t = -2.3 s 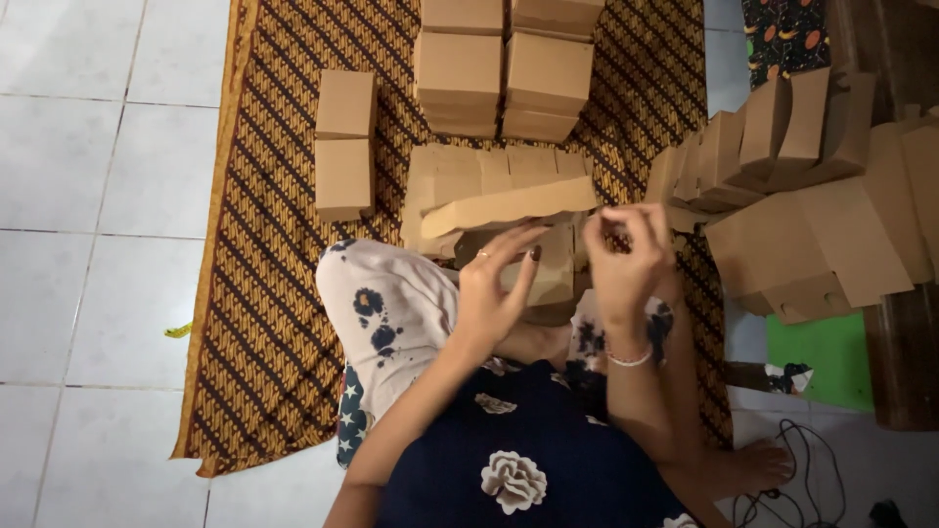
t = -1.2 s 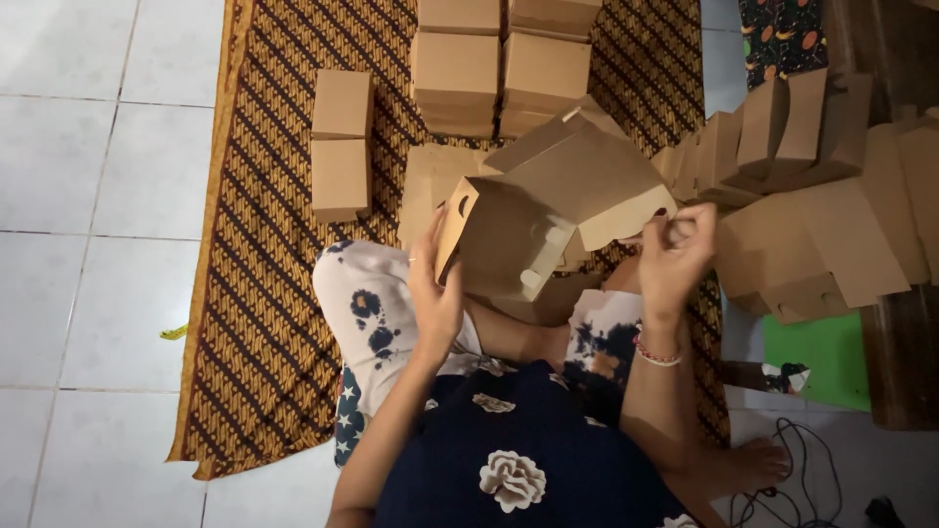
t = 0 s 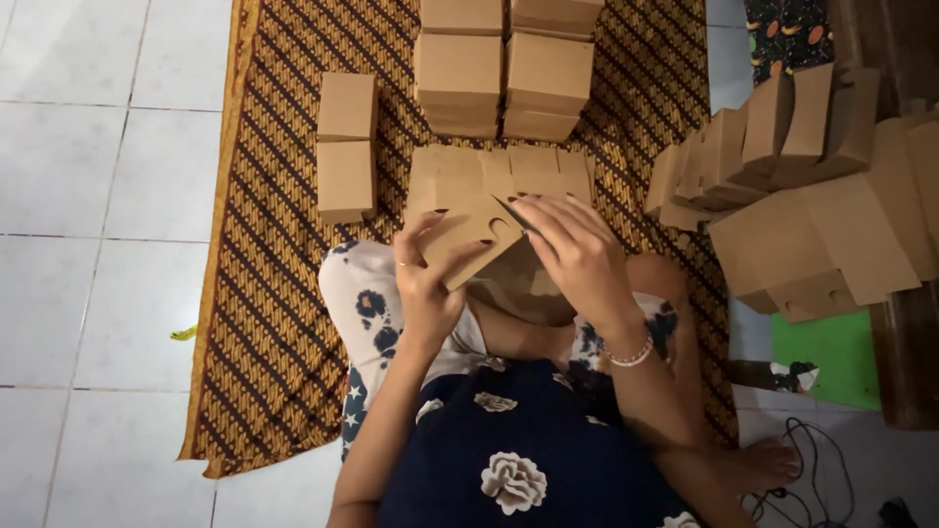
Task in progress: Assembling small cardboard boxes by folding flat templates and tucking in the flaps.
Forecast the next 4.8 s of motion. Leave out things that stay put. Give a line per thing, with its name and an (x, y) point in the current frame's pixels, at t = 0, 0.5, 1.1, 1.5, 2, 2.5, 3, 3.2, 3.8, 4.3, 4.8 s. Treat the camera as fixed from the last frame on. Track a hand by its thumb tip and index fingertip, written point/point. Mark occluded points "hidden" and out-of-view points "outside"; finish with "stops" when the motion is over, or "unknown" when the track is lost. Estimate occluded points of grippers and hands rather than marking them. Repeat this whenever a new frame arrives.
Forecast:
brown cardboard box with lid: (511, 249) (520, 262) (526, 272) (521, 275) (522, 277) (523, 273) (529, 244) (528, 241) (508, 239) (495, 230) (495, 227)
left hand: (461, 253)/(488, 242) (461, 247)/(474, 238) (455, 247)/(466, 226) (470, 245)/(487, 228) (468, 247)/(495, 222) (474, 247)/(492, 208) (512, 247)/(477, 231) (523, 248)/(490, 241) (539, 242)/(517, 235) (513, 233)/(515, 231) (508, 225)/(512, 216)
right hand: (527, 228)/(512, 197) (555, 221)/(527, 213) (555, 230)/(528, 230) (518, 253)/(522, 244) (532, 234)/(533, 226) (530, 233)/(532, 232) (544, 206)/(544, 205) (545, 209)/(550, 207) (532, 208)/(538, 208) stops

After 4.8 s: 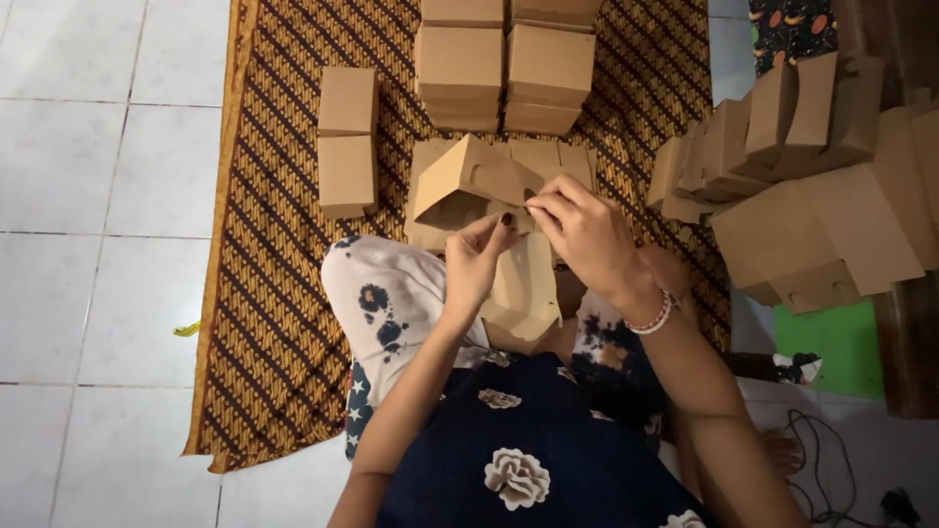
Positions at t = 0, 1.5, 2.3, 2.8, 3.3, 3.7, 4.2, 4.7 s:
brown cardboard box with lid: (496, 223) (502, 220) (507, 218) (505, 215) (503, 221) (497, 213) (486, 208) (480, 212)
left hand: (509, 221)/(513, 212) (506, 217)/(511, 207) (518, 238)/(512, 211) (516, 231)/(509, 200) (491, 211)/(502, 205) (475, 210)/(490, 206) (464, 205)/(478, 201) (464, 200)/(456, 197)
right hand: (533, 205)/(536, 206) (532, 212)/(537, 215) (529, 215)/(540, 218) (533, 212)/(543, 211) (521, 226)/(535, 220) (511, 248)/(515, 208) (536, 226)/(531, 184) (545, 252)/(554, 235)

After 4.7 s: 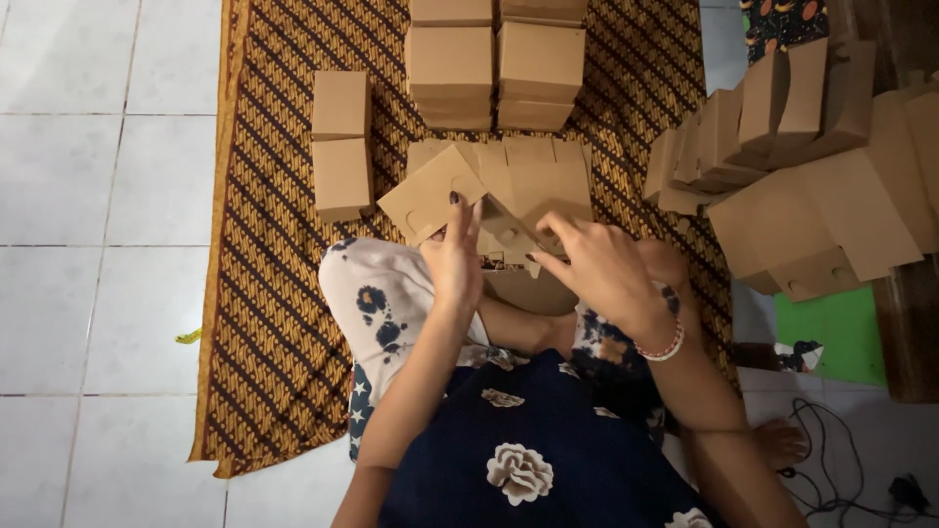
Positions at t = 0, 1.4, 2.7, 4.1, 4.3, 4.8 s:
brown cardboard box with lid: (472, 213) (504, 223) (499, 236) (501, 223) stops
left hand: (456, 201)/(449, 199) (539, 244)/(537, 237) (531, 215)/(540, 219) (533, 223)/(533, 211) (533, 219)/(535, 208) (517, 212)/(523, 214)
right hand: (539, 251)/(547, 233) (541, 206)/(558, 213) (542, 192)/(558, 190) (556, 188)/(550, 187) (557, 198)/(554, 193) (540, 211)/(546, 207)

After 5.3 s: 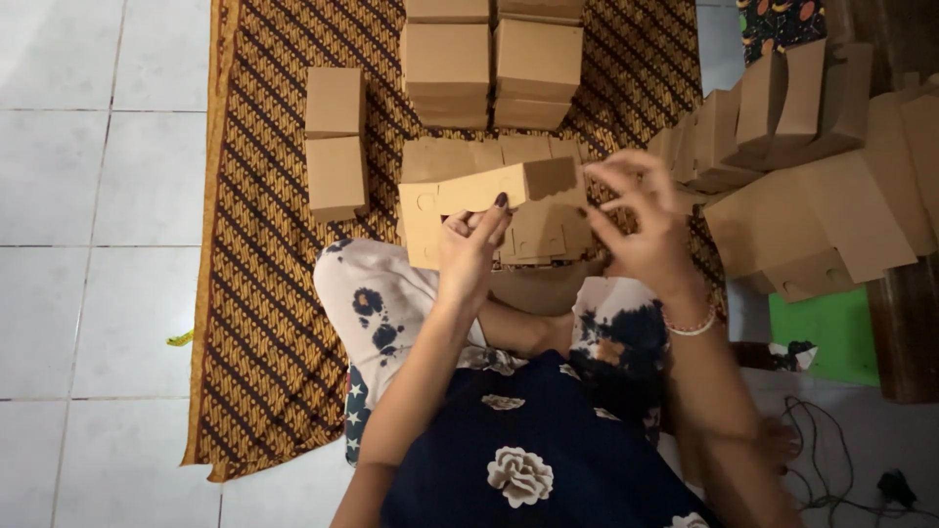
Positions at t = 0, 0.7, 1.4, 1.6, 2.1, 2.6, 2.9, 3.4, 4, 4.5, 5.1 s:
brown cardboard box with lid: (502, 208) (543, 211) (567, 179) (571, 165) (547, 164) (537, 164) (522, 176) (505, 183) (490, 183) (483, 182) (515, 195)
left hand: (505, 206)/(502, 205) (479, 205)/(480, 200) (418, 211)/(429, 186) (399, 210)/(384, 180) (425, 222)/(462, 199) (451, 207)/(478, 199) (459, 203)/(483, 196) (464, 202)/(460, 189) (443, 189)/(461, 184) (453, 186)/(459, 182) (438, 185)/(409, 145)
right hand: (585, 202)/(587, 170) (603, 180)/(609, 142) (660, 155)/(673, 113) (670, 154)/(691, 110) (650, 168)/(662, 144) (637, 171)/(648, 129) (612, 197)/(615, 154) (583, 205)/(572, 170) (569, 216)/(549, 172) (540, 246)/(530, 180) (546, 232)/(589, 197)

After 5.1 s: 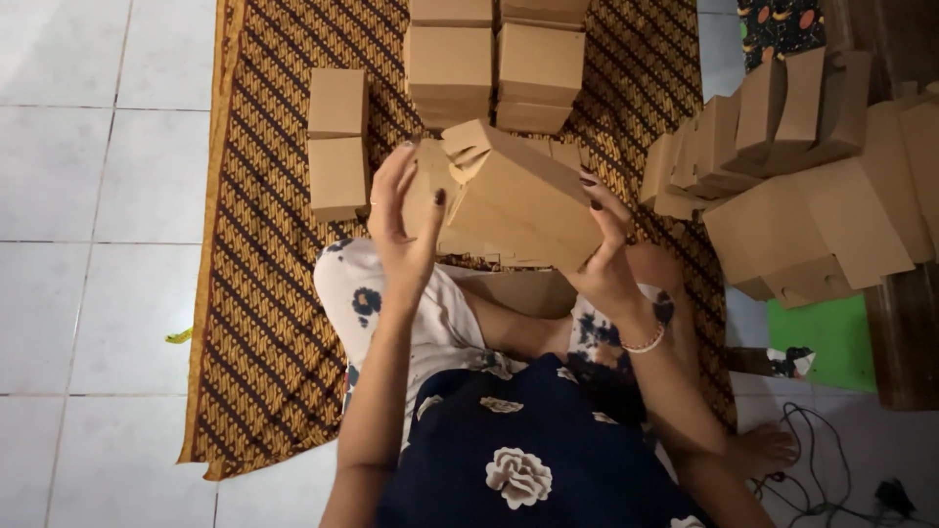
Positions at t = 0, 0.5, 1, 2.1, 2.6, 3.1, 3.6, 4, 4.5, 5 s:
brown cardboard box with lid: (516, 198) (520, 205) (520, 204) (509, 195) (515, 194) (553, 121) (552, 54) (545, 51) (540, 46) (550, 44)
left hand: (440, 187)/(412, 146) (459, 179)/(448, 173) (455, 174)/(461, 181) (439, 201)/(422, 154) (455, 224)/(449, 173) (475, 247)/(456, 206) (480, 286)/(478, 279) stops
right hand: (546, 235)/(590, 201) (544, 240)/(584, 206) (544, 242)/(586, 208) (538, 235)/(562, 210) (575, 227)/(584, 194) (602, 139)/(618, 129) (598, 59)/(606, 59) (590, 70)/(599, 66) (580, 64)/(590, 64) (592, 140)/(600, 135)

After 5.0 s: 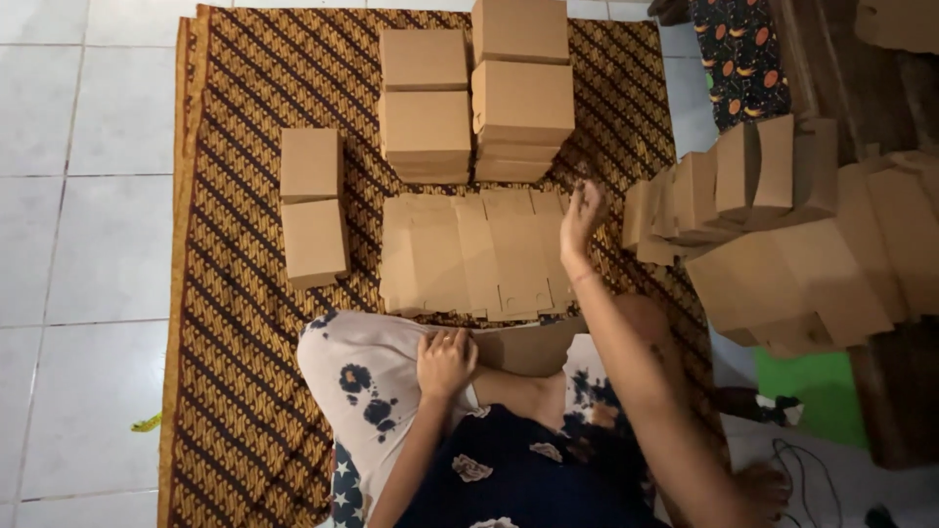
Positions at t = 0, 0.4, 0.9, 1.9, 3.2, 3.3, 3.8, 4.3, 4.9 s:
flat cardboard box template: (475, 252) (475, 252) (482, 259) (496, 264) (488, 345) (511, 368) (514, 342) (536, 357) (519, 321)
left hand: (470, 339)/(467, 335) (470, 344)/(464, 342) (470, 347)/(465, 342) (471, 348)/(468, 340) (434, 404)/(445, 402) (448, 407)/(460, 400) (453, 365)/(424, 342) (493, 352)/(485, 345) (527, 350)/(535, 328)
right hand: (574, 189)/(581, 183) (549, 283)/(576, 271) (556, 284)/(582, 278) (566, 295)/(560, 277) (593, 312)/(602, 261) (583, 310)/(590, 268) (578, 304)/(573, 307) (582, 315)/(581, 320) (589, 315)/(594, 324)

